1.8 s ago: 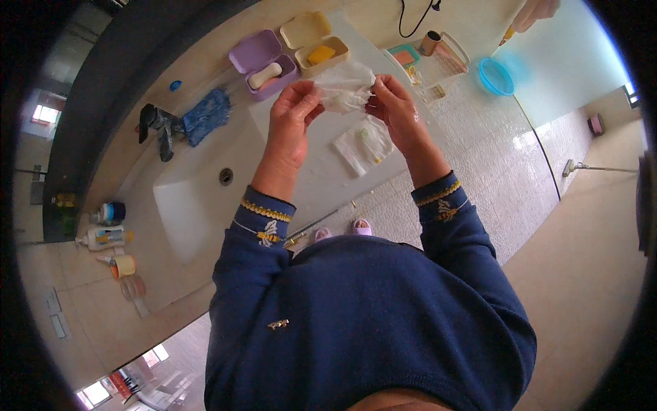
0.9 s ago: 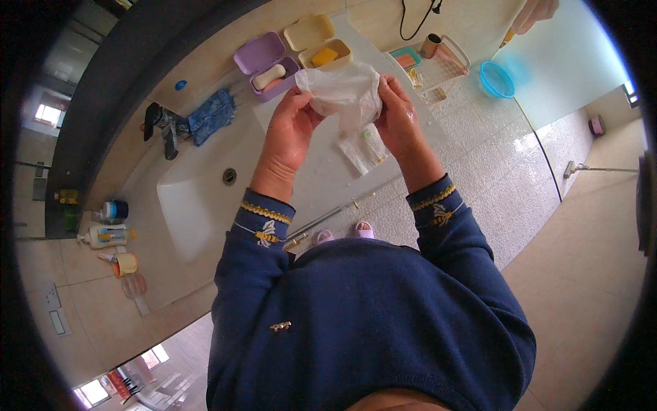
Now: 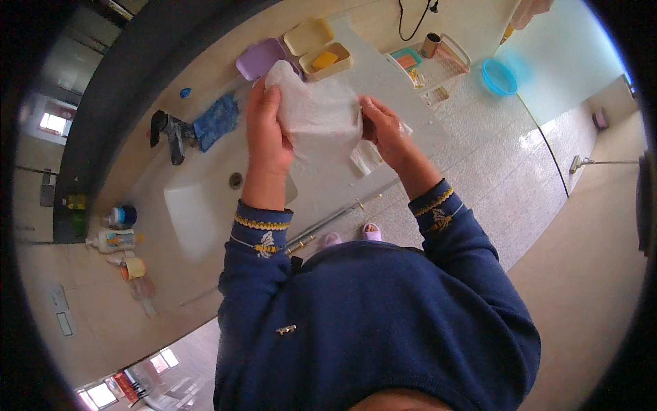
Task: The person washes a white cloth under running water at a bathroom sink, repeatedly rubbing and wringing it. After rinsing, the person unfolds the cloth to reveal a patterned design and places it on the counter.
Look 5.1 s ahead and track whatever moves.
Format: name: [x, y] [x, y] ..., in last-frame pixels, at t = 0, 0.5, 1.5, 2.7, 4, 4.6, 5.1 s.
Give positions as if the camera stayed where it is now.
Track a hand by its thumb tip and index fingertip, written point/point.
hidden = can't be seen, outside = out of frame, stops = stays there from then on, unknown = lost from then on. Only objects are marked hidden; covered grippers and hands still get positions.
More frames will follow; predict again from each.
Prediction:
white patterned cloth: [319, 113] [316, 105] [326, 113] [333, 115] [329, 103] [329, 110] [314, 106]
left hand: [271, 85]/[279, 73] [266, 89]/[283, 81] [270, 85]/[287, 80] [331, 89]/[331, 84] [244, 93]/[275, 79] [256, 110]/[301, 99] [265, 99]/[283, 88]
right hand: [366, 98]/[346, 106] [361, 90]/[353, 89] [381, 91]/[366, 93] [344, 81]/[339, 64] [386, 73]/[371, 76] [382, 68]/[365, 71] [366, 83]/[358, 69]

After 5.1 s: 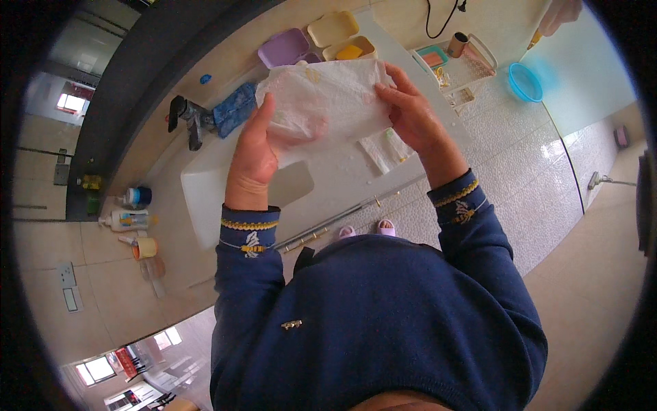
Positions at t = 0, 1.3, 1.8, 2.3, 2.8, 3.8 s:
white patterned cloth: [324, 103] [285, 119] [331, 97] [363, 118] [324, 116] [333, 101]
left hand: [272, 96]/[293, 84] [210, 89]/[257, 49] [220, 93]/[244, 79] [332, 128]/[339, 103] [299, 94]/[316, 83] [282, 94]/[290, 79]
right hand: [380, 82]/[373, 66] [336, 93]/[323, 82] [378, 71]/[354, 52] [354, 87]/[335, 87] [371, 106]/[349, 125] [384, 94]/[375, 74]

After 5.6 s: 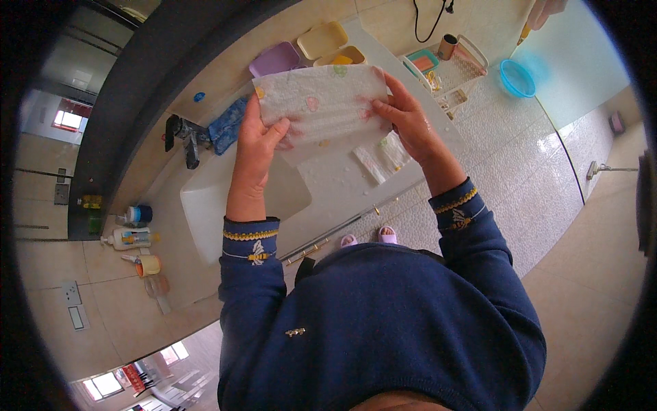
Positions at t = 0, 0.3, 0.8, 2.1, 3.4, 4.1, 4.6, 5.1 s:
white patterned cloth: [322, 108] [322, 107] [323, 108] [327, 112] [340, 127] [339, 110] [333, 116] [341, 117]
left hand: [287, 119]/[274, 88] [287, 121]/[271, 84] [287, 122]/[270, 86] [288, 117]/[268, 79] [302, 122]/[339, 119] [293, 112]/[296, 105] [294, 119]/[276, 110] [304, 124]/[296, 117]
right hand: [375, 103]/[374, 74] [375, 103]/[376, 73] [376, 105]/[376, 73] [383, 105]/[385, 74] [353, 97]/[335, 93] [392, 92]/[386, 91] [384, 96]/[382, 85] [388, 90]/[386, 83]

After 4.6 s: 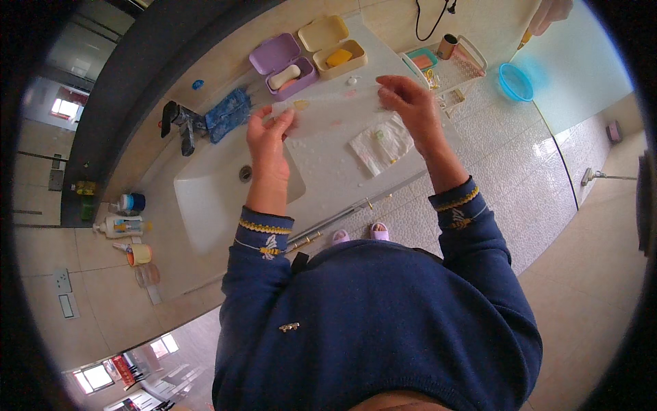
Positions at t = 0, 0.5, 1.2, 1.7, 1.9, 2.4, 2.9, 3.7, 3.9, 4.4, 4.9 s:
white patterned cloth: [331, 111] [338, 112] [374, 131] [344, 122] [339, 123] [340, 116] [346, 122] [337, 122] [339, 125] [342, 125] [358, 108]
left hand: [291, 112]/[274, 102] [301, 118]/[294, 111] [363, 140]/[366, 121] [336, 119]/[335, 101] [335, 121]/[332, 103] [327, 117]/[329, 97] [322, 111]/[330, 100] [302, 102]/[330, 99] [307, 105]/[327, 99] [320, 114]/[325, 110] [312, 77]/[328, 59]
right hand: [382, 93]/[381, 82] [386, 87]/[385, 80] [356, 82]/[346, 78] [382, 106]/[354, 115] [365, 115]/[358, 115] [374, 110]/[358, 113] [363, 113]/[354, 105] [379, 109]/[357, 124] [366, 107]/[355, 115] [360, 109]/[359, 112] [394, 83]/[376, 72]

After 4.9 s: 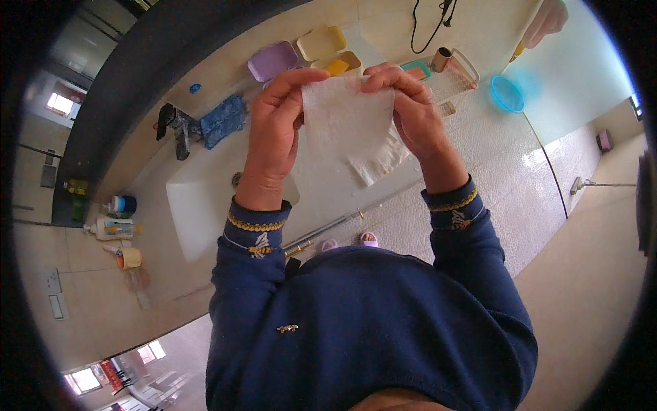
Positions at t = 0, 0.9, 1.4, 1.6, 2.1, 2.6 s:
white patterned cloth: [347, 118] [368, 127] [458, 152] [456, 139] [335, 165] [204, 314]
folded white patterned cloth: [374, 165] [374, 165] [357, 168] [282, 133] [226, 283] [214, 366]
left hand: [304, 88]/[320, 71] [352, 111]/[345, 86] [348, 160]/[343, 145] [274, 155]/[271, 139] [220, 288]/[219, 275] [199, 367]/[199, 363]
right hand: [382, 95]/[365, 85] [394, 111]/[383, 102] [478, 147]/[467, 136] [472, 142]/[461, 130] [341, 161]/[333, 147] [196, 308]/[196, 303]

